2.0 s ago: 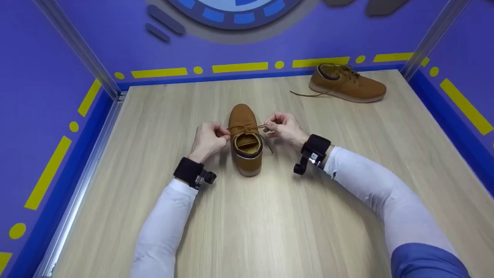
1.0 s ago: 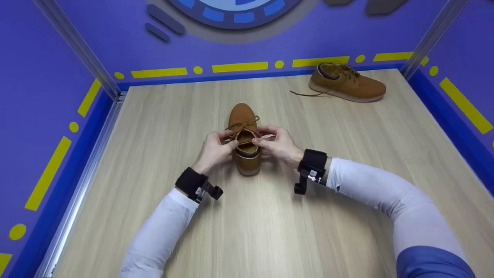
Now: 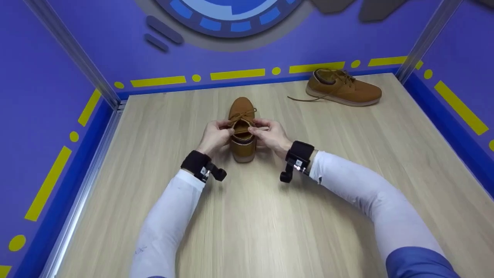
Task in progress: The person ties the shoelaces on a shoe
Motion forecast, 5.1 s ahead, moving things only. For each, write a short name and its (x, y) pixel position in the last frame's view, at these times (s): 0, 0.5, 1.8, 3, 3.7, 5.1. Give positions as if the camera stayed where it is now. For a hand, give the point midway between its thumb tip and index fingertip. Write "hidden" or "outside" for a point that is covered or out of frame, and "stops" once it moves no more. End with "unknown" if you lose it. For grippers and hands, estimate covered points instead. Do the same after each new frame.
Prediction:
brown leather shoe: (243, 130) (239, 120) stops
brown leather shoe: (343, 89) (343, 89) (343, 89) (342, 87) (339, 87) (328, 90)
left hand: (236, 129) (233, 120) (247, 116) (299, 167) (298, 165) (295, 151)
right hand: (253, 128) (249, 118) (268, 120) (330, 87) (335, 87) (323, 96)

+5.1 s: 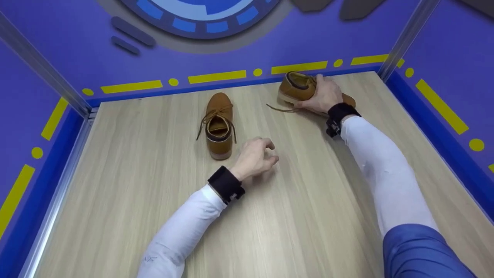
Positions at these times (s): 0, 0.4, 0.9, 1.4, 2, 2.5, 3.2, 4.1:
brown leather shoe: (310, 93) (299, 97) (288, 116) (278, 148) (273, 148) (274, 149) (275, 150) (273, 155)
left hand: (279, 156) (275, 148) (264, 126) (270, 153) (274, 150) (272, 138) (274, 140) (266, 112)
right hand: (307, 97) (296, 103) (285, 122) (279, 151) (281, 135) (278, 137) (278, 136) (288, 111)

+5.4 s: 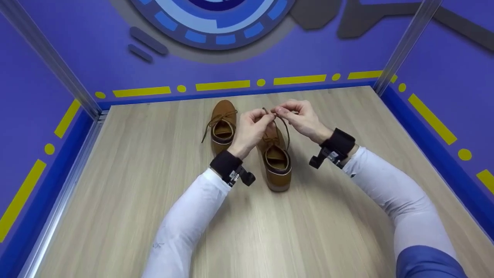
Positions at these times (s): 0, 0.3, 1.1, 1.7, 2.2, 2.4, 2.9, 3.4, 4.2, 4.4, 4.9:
left hand: (276, 122) (270, 119) (275, 119) (279, 121) (273, 114) (263, 109) (252, 109) (245, 113) (245, 121) (246, 125) (242, 141)
right hand: (278, 115) (283, 127) (277, 134) (278, 117) (294, 100) (299, 97) (305, 100) (311, 104) (325, 107) (328, 109) (328, 124)

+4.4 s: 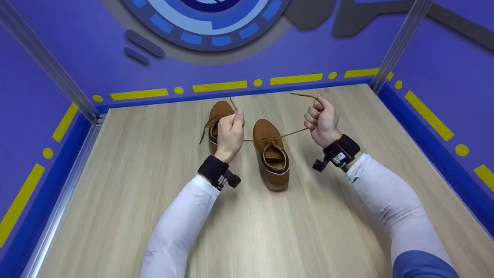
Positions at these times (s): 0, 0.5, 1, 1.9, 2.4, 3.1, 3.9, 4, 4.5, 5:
left hand: (242, 125) (239, 141) (247, 131) (260, 158) (270, 153) (272, 138) (276, 139) stops
right hand: (324, 107) (325, 123) unknown

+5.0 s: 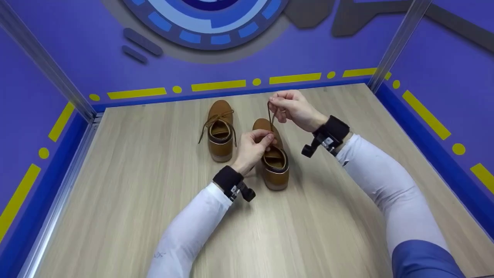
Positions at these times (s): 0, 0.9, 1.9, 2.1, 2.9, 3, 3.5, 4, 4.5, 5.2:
left hand: (277, 140) (276, 139) (274, 135) (267, 133) (267, 138) (267, 138) (268, 139) (264, 145) (276, 153) (290, 151)
right hand: (271, 109) (273, 129) (272, 134) (273, 132) (273, 134) (273, 135) (272, 138) stops

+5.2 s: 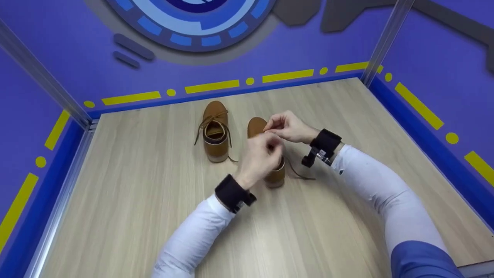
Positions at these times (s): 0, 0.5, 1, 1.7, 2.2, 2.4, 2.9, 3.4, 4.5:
left hand: (284, 148) (269, 136) (266, 135) stops

